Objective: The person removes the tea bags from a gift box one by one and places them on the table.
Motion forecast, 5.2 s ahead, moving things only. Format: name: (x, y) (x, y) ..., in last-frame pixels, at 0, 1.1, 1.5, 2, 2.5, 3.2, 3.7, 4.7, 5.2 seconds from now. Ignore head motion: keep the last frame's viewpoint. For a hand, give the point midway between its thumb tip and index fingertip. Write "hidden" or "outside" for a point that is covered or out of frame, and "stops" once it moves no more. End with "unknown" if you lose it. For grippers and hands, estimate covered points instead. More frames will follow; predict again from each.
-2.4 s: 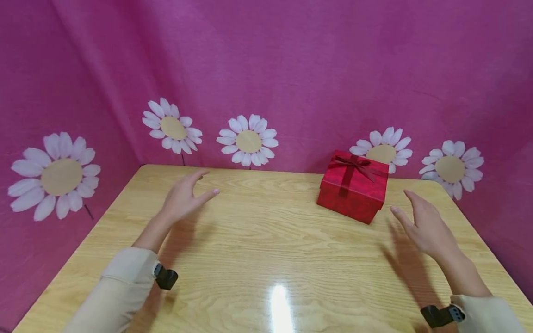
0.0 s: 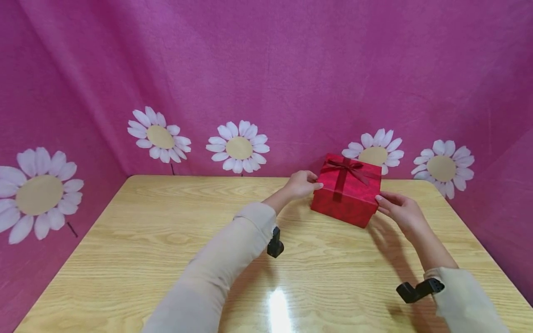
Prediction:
red gift box base: (342, 208) (332, 215) (325, 218) (314, 225) (304, 232) (292, 241) (285, 247) (279, 266) (279, 266)
red gift box lid with ribbon bow: (349, 181) (338, 186) (329, 190) (317, 195) (306, 201) (293, 207) (285, 212) (280, 230) (280, 229)
left hand: (321, 181) (309, 186) (297, 190) (289, 198) (278, 206) (264, 213) (257, 220) (249, 238) (249, 231)
right hand: (375, 193) (366, 199) (358, 201) (348, 206) (336, 209) (323, 215) (320, 220) (314, 239) (312, 232)

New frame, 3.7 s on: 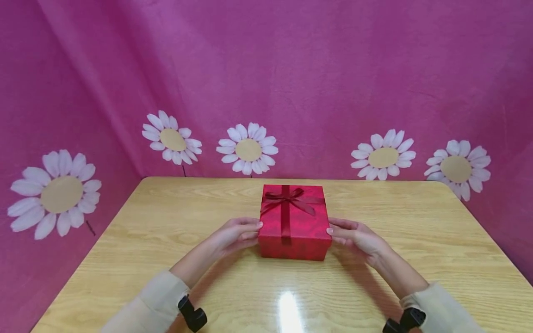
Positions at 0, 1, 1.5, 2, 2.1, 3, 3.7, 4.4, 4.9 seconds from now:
red gift box base: (293, 248) (288, 266) (287, 266) (287, 276) (287, 278) (289, 289) stops
red gift box lid with ribbon bow: (294, 213) (288, 230) (288, 229) (288, 239) (288, 241) (289, 250) stops
left hand: (266, 221) (257, 238) (258, 231) (257, 238) (257, 240) (256, 250) stops
right hand: (328, 221) (323, 240) (321, 232) (321, 240) (321, 242) (323, 252) stops

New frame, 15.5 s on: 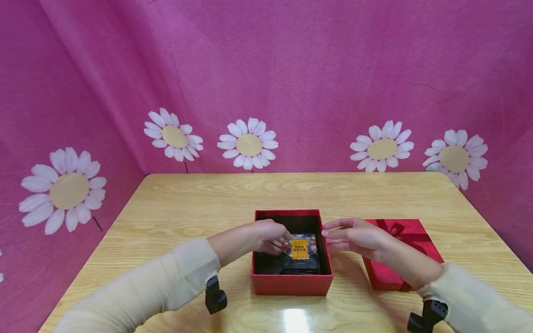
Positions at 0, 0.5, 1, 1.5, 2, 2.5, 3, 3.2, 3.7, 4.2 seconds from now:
black tea bag with yellow label: (300, 251) (302, 248) (304, 244) (307, 243) (304, 237) (302, 231) (295, 225) (291, 221) (279, 206) (255, 187)
left hand: (294, 235) (297, 232) (299, 228) (307, 231) (302, 224) (297, 217) (290, 214) (287, 211) (277, 198) (255, 180)

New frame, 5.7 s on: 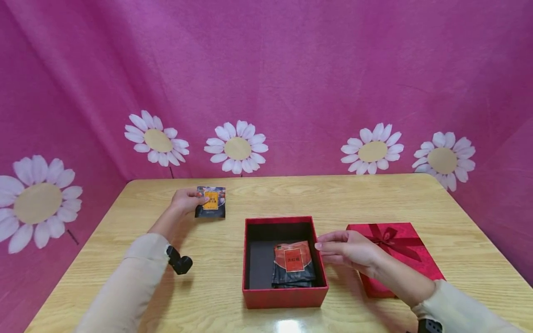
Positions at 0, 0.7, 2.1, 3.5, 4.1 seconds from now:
left hand: (211, 196) (213, 200) (213, 196) (238, 192) (266, 201)

